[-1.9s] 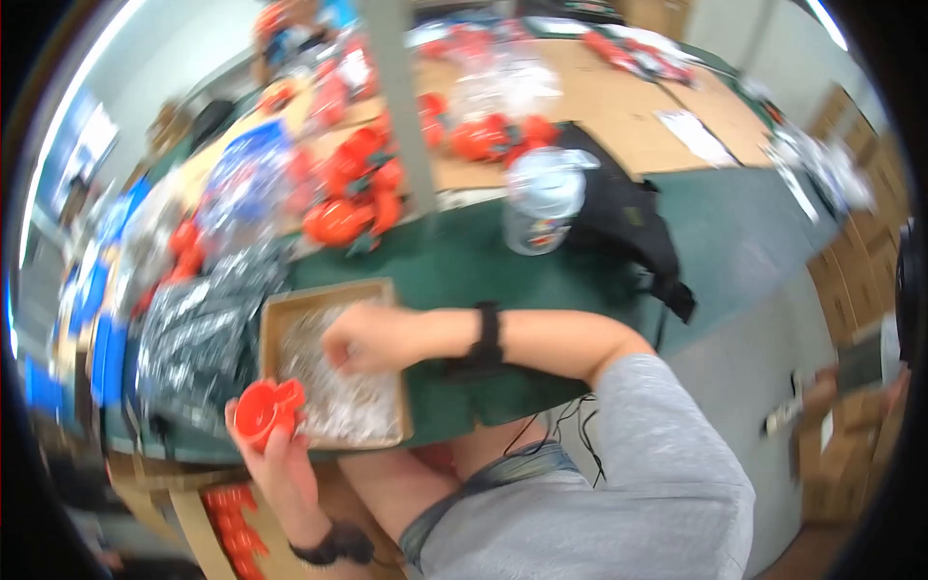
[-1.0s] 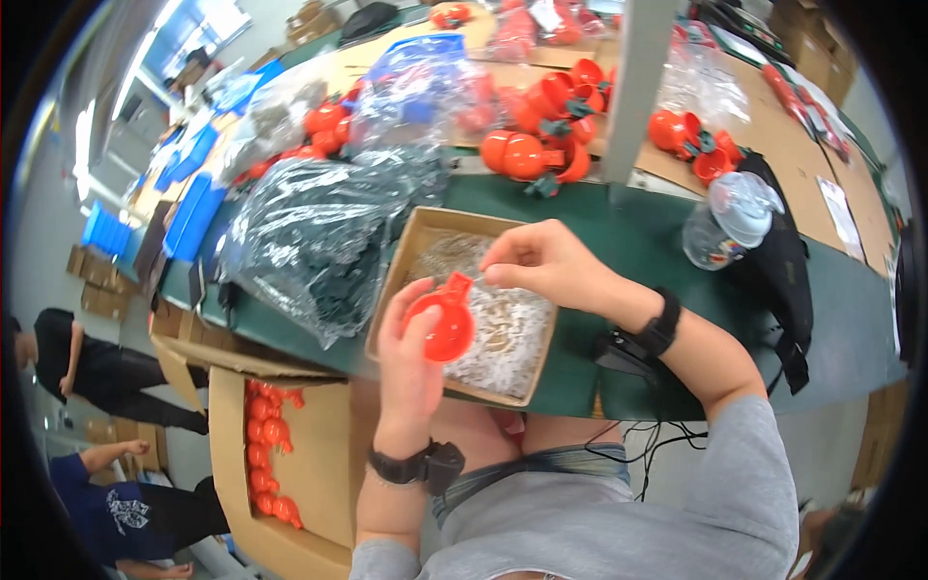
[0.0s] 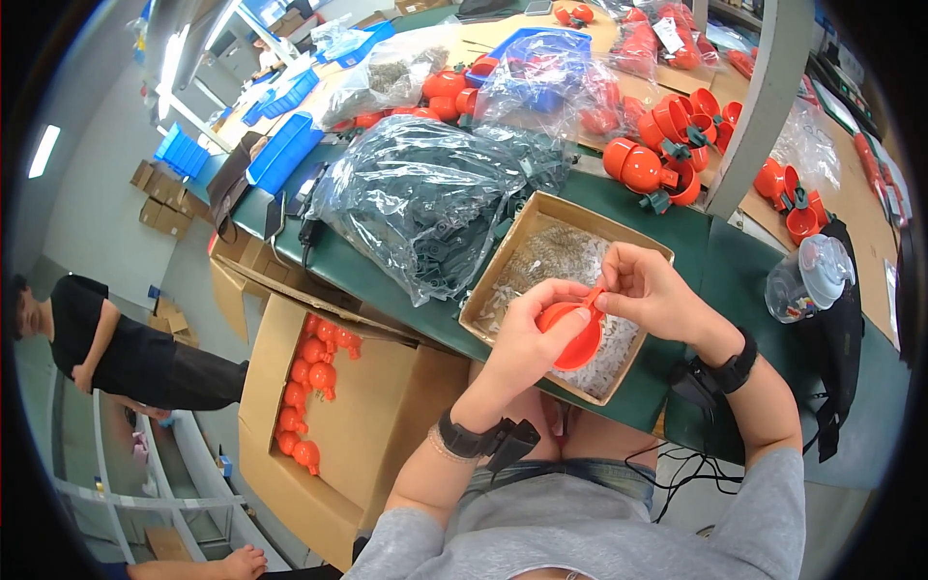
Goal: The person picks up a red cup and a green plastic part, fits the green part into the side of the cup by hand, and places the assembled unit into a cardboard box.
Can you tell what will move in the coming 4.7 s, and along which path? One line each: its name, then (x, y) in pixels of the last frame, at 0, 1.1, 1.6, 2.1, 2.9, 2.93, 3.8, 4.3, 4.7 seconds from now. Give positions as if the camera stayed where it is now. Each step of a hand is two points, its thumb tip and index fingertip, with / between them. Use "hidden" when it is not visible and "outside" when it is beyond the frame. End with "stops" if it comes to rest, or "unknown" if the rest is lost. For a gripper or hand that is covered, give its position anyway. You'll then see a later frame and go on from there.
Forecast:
red plastic cup: (571, 333) (556, 338) (559, 344) (585, 344) (589, 340) (591, 340) (579, 319) (580, 316) (599, 314)
left hand: (584, 313)/(587, 298) (556, 291)/(563, 284) (572, 297)/(573, 298) (583, 286)/(587, 291) (587, 278)/(597, 303) (588, 278)/(598, 303) (566, 288)/(584, 271) (565, 283)/(589, 273) (595, 283)/(600, 280)
right hand: (596, 301)/(606, 287) (601, 307)/(584, 286) (600, 302)/(597, 282) (608, 285)/(603, 277) (601, 279)/(598, 275) (601, 279)/(598, 275) (607, 277)/(603, 261) (606, 269)/(600, 256) (617, 279)/(606, 265)

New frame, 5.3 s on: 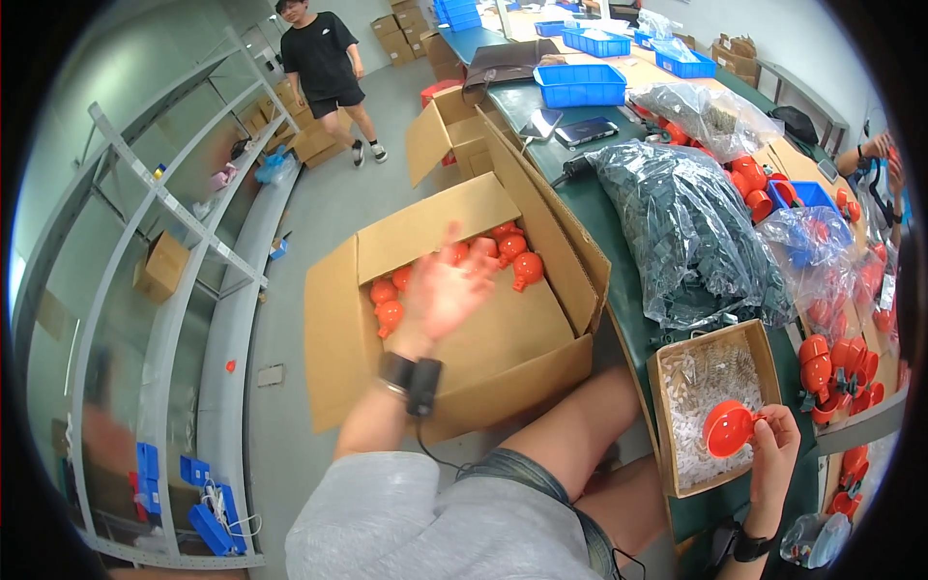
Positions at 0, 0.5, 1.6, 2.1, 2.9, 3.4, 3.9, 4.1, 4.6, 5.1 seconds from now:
left hand: (419, 251)/(458, 224) (306, 299)/(302, 312) (327, 259)/(321, 268) (349, 262)/(343, 271) (373, 267)/(367, 274) (370, 254)/(363, 260) (368, 238)/(361, 243) (394, 257)/(387, 262) (386, 262)/(379, 266) (388, 247)/(382, 256)

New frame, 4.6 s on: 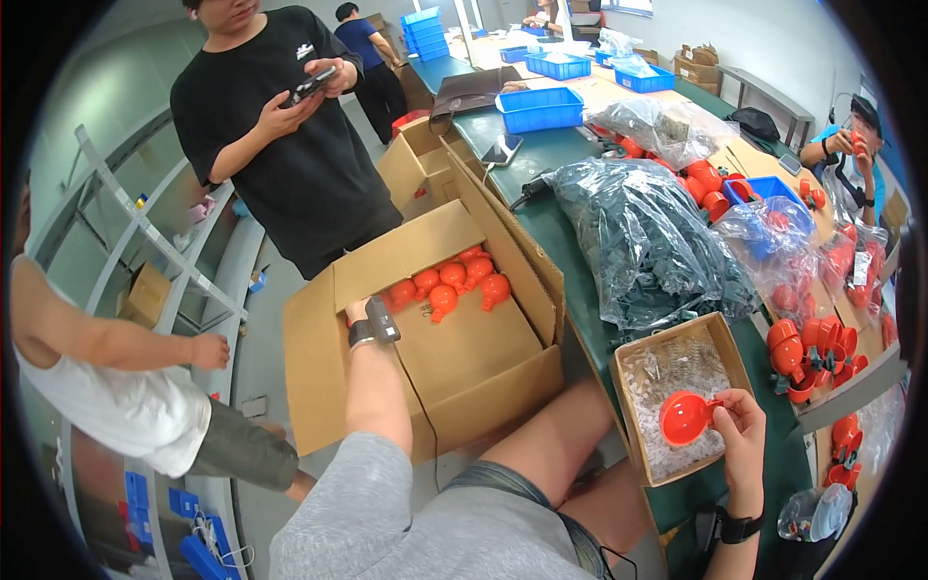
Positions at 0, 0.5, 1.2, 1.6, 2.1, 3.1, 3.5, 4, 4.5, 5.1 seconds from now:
red plastic cup: (684, 418) (684, 415) (690, 417) (682, 414) (677, 409) (671, 364) (675, 381) (676, 394) (671, 393) (674, 383)
left hand: (361, 291)/(354, 295) (362, 276)/(357, 285) (366, 300)/(364, 304) (440, 280)/(431, 279) (674, 427)/(682, 374) (679, 400)/(685, 344) (673, 413)/(682, 357) (668, 426)/(683, 376) (667, 428)/(686, 378) (671, 417)/(684, 365)
right hand: (717, 407)/(717, 399) (719, 408)/(716, 398) (724, 407)/(720, 399) (718, 408)/(715, 399) (717, 407)/(713, 392) (681, 430)/(686, 419) (703, 327)/(701, 320) (651, 306)/(641, 276) (647, 303)/(648, 298) (745, 358)/(745, 357)

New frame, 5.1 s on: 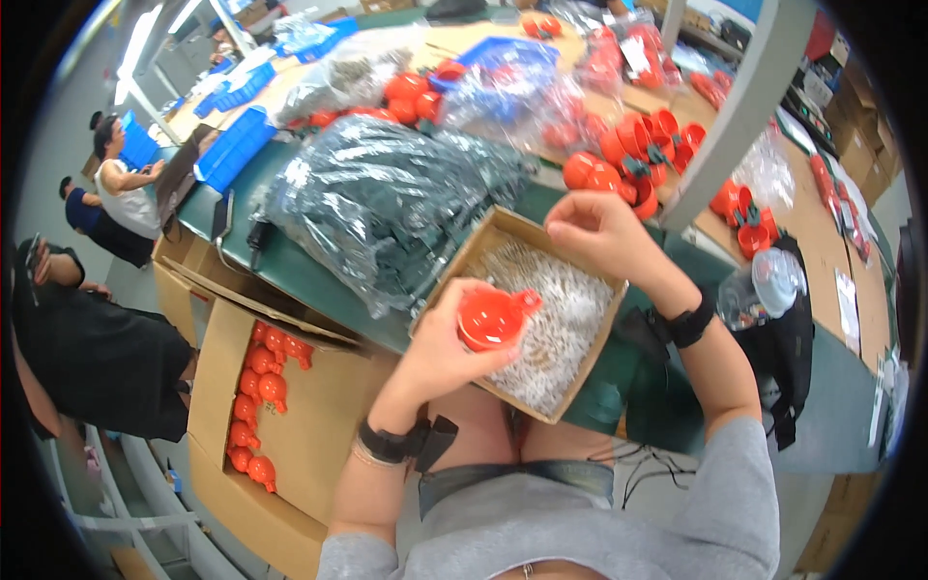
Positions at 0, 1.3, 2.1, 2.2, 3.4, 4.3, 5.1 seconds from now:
green plastic part: hidden (514, 421) (544, 439) (552, 404) (533, 281) (536, 311) (530, 308)
right hand: (553, 231)/(552, 229) (516, 413)/(508, 398) (563, 444)/(532, 441) (577, 394)/(541, 392) (540, 295)/(520, 270) (544, 321)/(518, 303) (526, 332)/(508, 301)

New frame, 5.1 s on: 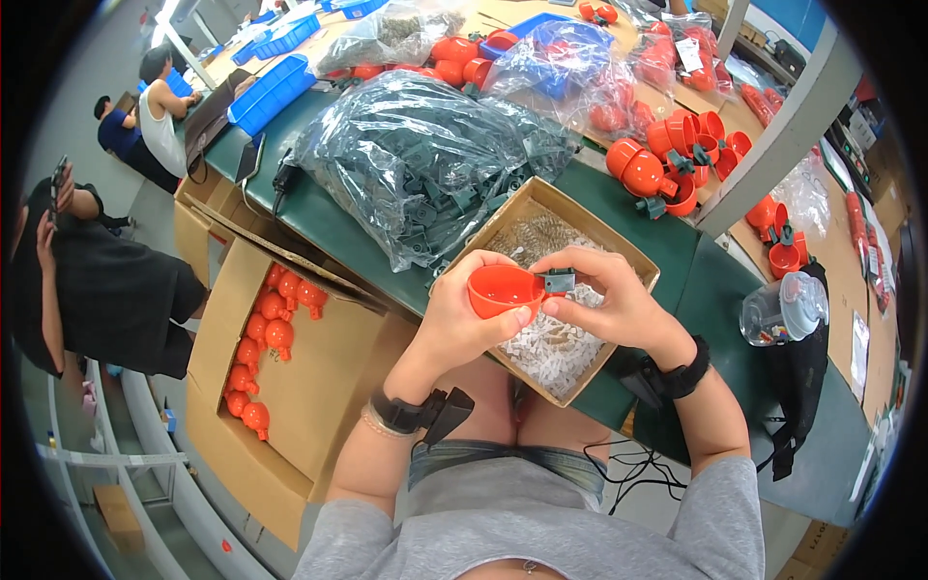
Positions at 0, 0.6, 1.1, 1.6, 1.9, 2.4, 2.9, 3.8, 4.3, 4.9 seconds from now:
red plastic cup: (505, 293) (499, 290) (497, 287) (494, 289) (496, 291) (503, 292) (501, 290) (495, 298) (465, 286) (436, 274)
left hand: (527, 315)/(512, 272) (519, 305)/(512, 269) (519, 296)/(509, 264) (510, 296)/(508, 268) (510, 296)/(509, 269) (524, 309)/(512, 270) (518, 304)/(508, 264) (525, 319)/(498, 283) (445, 270)/(439, 238) (430, 248)/(426, 225)
right hand: (550, 306)/(536, 271) (548, 304)/(533, 279) (549, 290)/(534, 271) (552, 293)/(527, 272) (560, 295)/(527, 268) (549, 308)/(533, 276) (549, 309)/(531, 269) (544, 312)/(528, 278) (482, 286)/(469, 274) (504, 302)/(486, 283)

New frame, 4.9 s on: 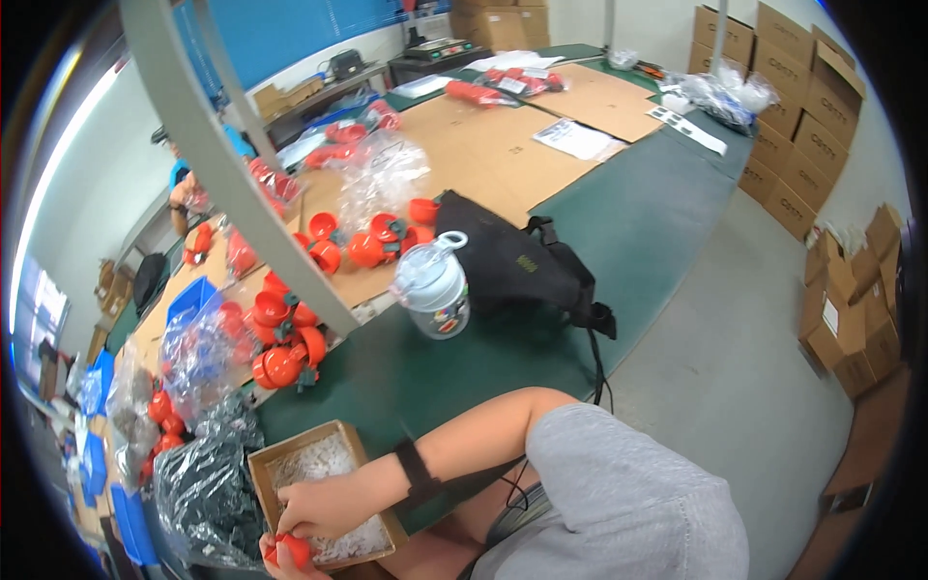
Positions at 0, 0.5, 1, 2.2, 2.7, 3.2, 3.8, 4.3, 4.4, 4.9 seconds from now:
red plastic cup: (290, 551) (293, 546) (257, 329) (242, 344) stops
green plastic part: hidden (301, 516) (278, 343) (259, 353) stops
red plastic cup: outside outside outside outside outside (273, 576) (273, 535) (279, 540) (296, 550) (294, 558)
left hand: (269, 545)/(259, 532) (310, 540)/(272, 530) outside outside outside (261, 565)/(277, 532) (271, 510)/(275, 486) (283, 503)/(287, 483) (285, 503)/(288, 483) (282, 509)/(310, 497)
right hand: (308, 539)/(292, 540) (316, 525)/(296, 524) (290, 352)/(278, 325) (348, 475)/(337, 472) (337, 471)/(334, 474) (318, 475)/(311, 471) (351, 495)/(348, 490) (359, 482)/(354, 480) (358, 483)/(351, 480) (330, 476)/(328, 469)

